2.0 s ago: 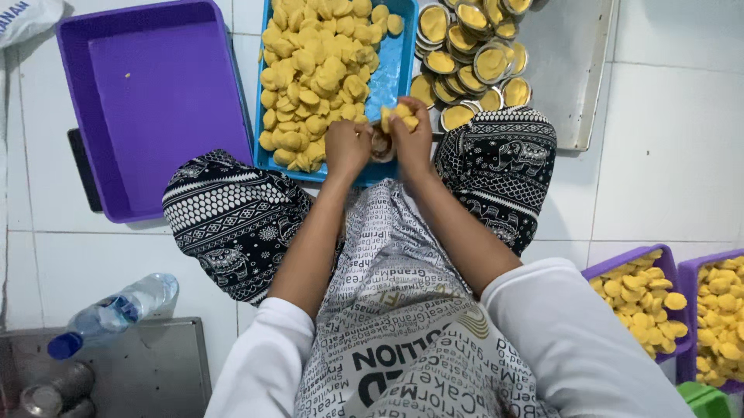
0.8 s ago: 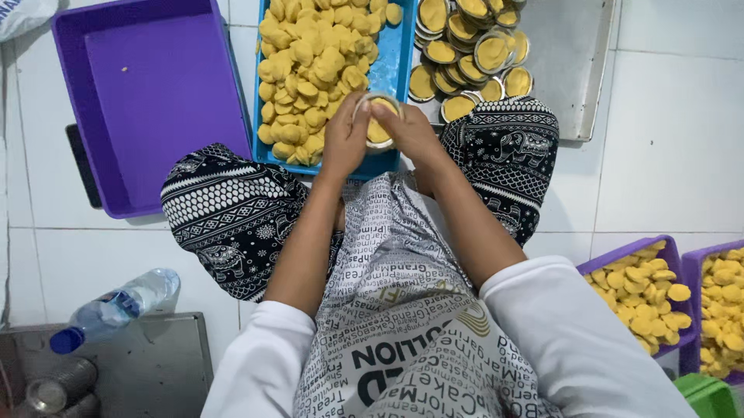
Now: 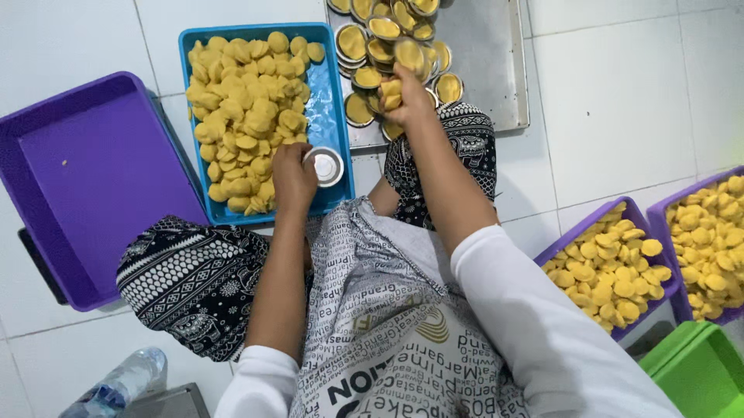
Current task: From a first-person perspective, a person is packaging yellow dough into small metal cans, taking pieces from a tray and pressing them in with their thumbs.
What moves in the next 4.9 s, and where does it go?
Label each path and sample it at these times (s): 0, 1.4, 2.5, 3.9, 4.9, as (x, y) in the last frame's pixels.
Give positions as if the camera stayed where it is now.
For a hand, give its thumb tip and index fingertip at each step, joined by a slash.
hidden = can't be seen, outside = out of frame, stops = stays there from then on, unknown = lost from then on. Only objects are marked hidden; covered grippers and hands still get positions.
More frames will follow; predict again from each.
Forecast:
small round metal tin: (324, 166) (322, 159) (324, 154) (310, 145) (415, 55)
handful of yellow dough pieces: (391, 94) (329, 163) (336, 163) hidden (366, 99)
left hand: (309, 156)/(310, 147) (311, 153)/(307, 152) (313, 150)/(307, 154) (291, 135)/(295, 123) (303, 150)/(297, 146)
right hand: (397, 65)/(388, 78) (326, 168)/(329, 157) (329, 168)/(338, 155) (307, 145)/(313, 149) (361, 86)/(365, 81)

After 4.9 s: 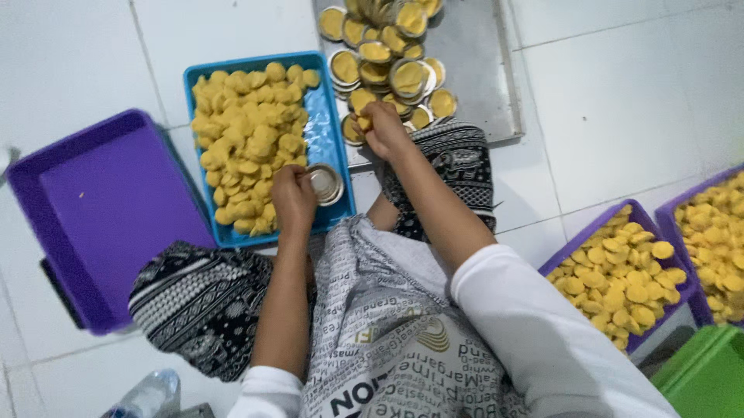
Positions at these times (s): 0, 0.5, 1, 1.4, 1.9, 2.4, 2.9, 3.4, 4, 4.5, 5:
small round metal tin: (323, 183) (311, 157) (308, 167) (317, 177) (343, 115) (407, 68) (407, 68) (407, 68) (407, 68) hidden hidden
small round metal tin: hidden hidden hidden hidden (325, 182) (321, 185) (298, 162) (298, 169) (319, 174) (400, 60) (402, 59)
handful of yellow dough pieces: (364, 121) (317, 163) (335, 154) (349, 146) (365, 138) (371, 109) (305, 164) (300, 165) (323, 175) (401, 61) hidden
left hand: (305, 174)/(299, 169) (300, 165)/(298, 170) (282, 162)/(292, 154) (297, 165)/(306, 157) (309, 167)/(325, 168) (305, 178)/(301, 174) (293, 160)/(288, 157) (298, 160)/(291, 166) (303, 166)/(305, 152) (286, 164)/(281, 154) (241, 155)/(241, 147)
right hand: (359, 109)/(362, 104) (309, 173)/(310, 153) (304, 165)/(308, 161) (310, 160)/(314, 167) (350, 103)/(347, 115) (371, 95)/(374, 99) (303, 175)/(300, 155) (295, 164)/(298, 157) (319, 157)/(319, 165) (385, 69)/(384, 73) (284, 98)/(277, 78)

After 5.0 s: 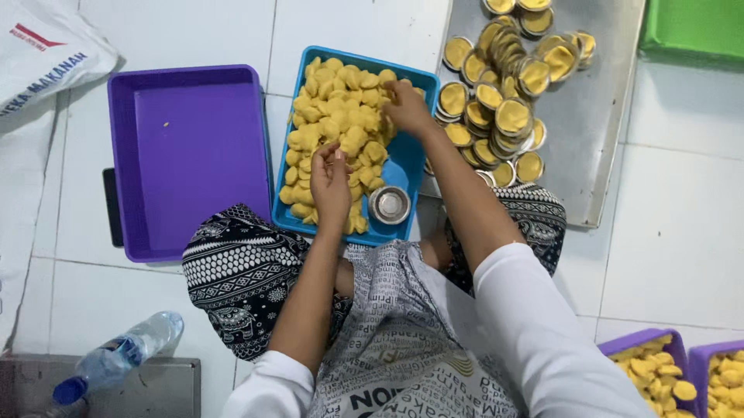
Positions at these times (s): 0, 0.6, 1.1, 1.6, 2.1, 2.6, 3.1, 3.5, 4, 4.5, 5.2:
small round metal tin: (391, 204) (391, 204) (391, 204) (391, 204) (391, 204) (394, 206) (393, 202) (381, 190) (379, 197) (395, 206) (498, 109)
handful of yellow dough pieces: hidden hidden hidden hidden (383, 140) (412, 158) (415, 186) (399, 183) (400, 218) (438, 184) (482, 145)
left hand: (337, 154)/(338, 146) (322, 146)/(328, 141) (332, 147)/(340, 144) (342, 151)/(348, 148) (392, 196)/(397, 186) (383, 191)/(381, 186) (383, 190)/(379, 190) (384, 175)/(376, 172) (384, 179)/(370, 187) (383, 183)/(386, 172) (390, 189)/(393, 181)
right hand: (382, 106)/(382, 85) (383, 140)/(387, 126) (389, 157)/(397, 148) (382, 124)/(399, 120) (384, 139)/(388, 145) (421, 140)/(417, 146) (411, 186)/(425, 177) (384, 194)/(390, 168) (379, 187)/(382, 193) (381, 186)/(381, 181) (494, 107)/(491, 110)

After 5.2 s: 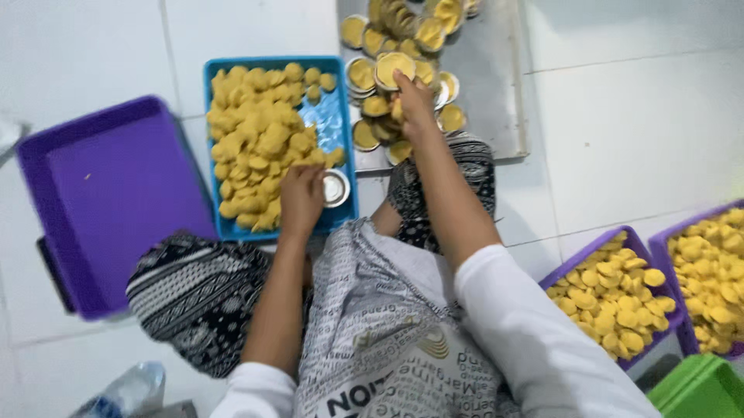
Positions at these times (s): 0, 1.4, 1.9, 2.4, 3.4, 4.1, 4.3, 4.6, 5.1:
small round metal tin: (395, 71) (419, 71) (419, 71) (419, 71) (419, 71) hidden hidden hidden hidden
small round metal tin: (332, 187) (310, 164) (314, 168) (312, 179) (350, 132) (419, 70) stops
small round metal tin: hidden hidden hidden hidden (332, 184) (316, 169) (318, 158) (314, 170) (317, 174)
handful of yellow dough pieces: (398, 110) (327, 167) (325, 172) (342, 166) (371, 155) (341, 129) (317, 157) (316, 162) (319, 173)
left hand: (321, 174)/(322, 165) (303, 174)/(294, 175) (305, 163)/(301, 171) (309, 163)/(307, 164) (331, 167)/(331, 152) (303, 167)/(298, 174) (308, 156)/(301, 154) (308, 159)/(307, 153) (297, 159)/(306, 155)
right hand: (394, 71)/(396, 75) (322, 173)/(322, 158) (319, 173)/(317, 162) (307, 175)/(309, 177) (357, 128)/(355, 133) (335, 136)/(351, 124) (313, 167)/(311, 147) (299, 177)/(304, 160) (306, 163)/(313, 168)

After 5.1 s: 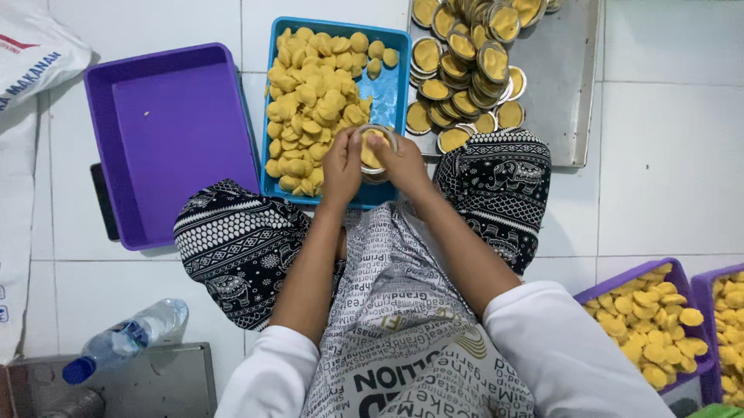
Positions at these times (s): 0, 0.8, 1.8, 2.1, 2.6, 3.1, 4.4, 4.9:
small round metal tin: (375, 150) (488, 51) (496, 60) stops
small round metal tin: (375, 166) (375, 166) (375, 166) (375, 166) (376, 166) (376, 164) (369, 146) (366, 145)
handful of yellow dough pieces: (374, 150) (483, 50) hidden hidden hidden hidden hidden hidden
handful of yellow dough pieces: hidden hidden hidden (355, 133) (396, 115) (392, 149) (382, 146) (377, 173)
left hand: (356, 131)/(365, 129) (351, 131)/(353, 126) (326, 126)/(325, 118) (339, 132)/(340, 124) (364, 158)/(365, 147) (363, 157)/(359, 152) (374, 144)/(360, 142) (351, 130)/(365, 142)
right hand: (365, 137)/(368, 143) (473, 52)/(465, 53) (343, 145)/(354, 141) (341, 148)/(355, 130) (407, 91)/(388, 98) (392, 134)/(392, 131) (372, 155)/(375, 133) (364, 138)/(369, 150)

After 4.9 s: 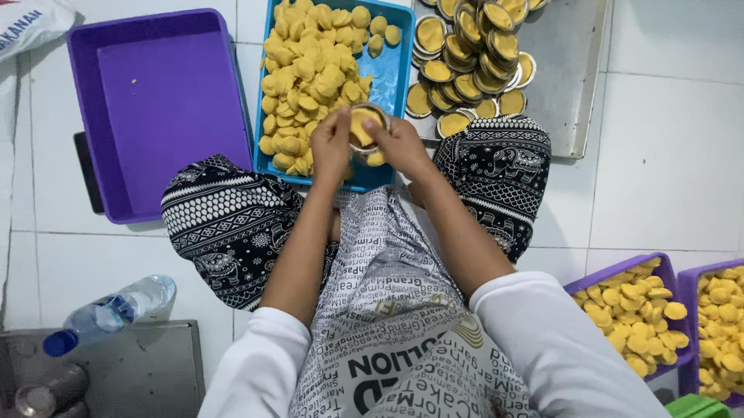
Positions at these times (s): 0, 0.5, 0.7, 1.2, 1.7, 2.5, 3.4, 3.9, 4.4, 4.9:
small round metal tin: (366, 127) (373, 130) (374, 135) (490, 28) (501, 41) (501, 41) (501, 41) (501, 41) hidden hidden
small round metal tin: hidden hidden hidden (374, 147) (375, 150) (368, 115) (377, 129) (419, 77) (488, 15) (488, 15)
small round metal tin: hidden hidden hidden hidden hidden (374, 149) (374, 149) (374, 149) (370, 149) (364, 127)
handful of yellow dough pieces: (375, 157) (387, 160) (392, 161) (467, 63) (401, 117) hidden hidden (441, 122) (434, 94) (373, 128)
left hand: (351, 110)/(364, 123) (352, 111)/(368, 113) (371, 116)/(371, 117) (361, 130)/(364, 124) (364, 139)/(357, 136) (358, 109)/(361, 106) (370, 119)/(369, 116) (372, 121)/(369, 119) (358, 139)/(355, 131) (350, 120)/(347, 125)
right hand: (364, 120)/(368, 133) (373, 112)/(372, 126) (379, 133)/(376, 135) (480, 29)/(474, 42) (405, 115)/(409, 108) (369, 111)/(372, 125) (371, 106)/(370, 115) (424, 74)/(425, 90) (436, 81)/(440, 74) (370, 135)/(379, 119)

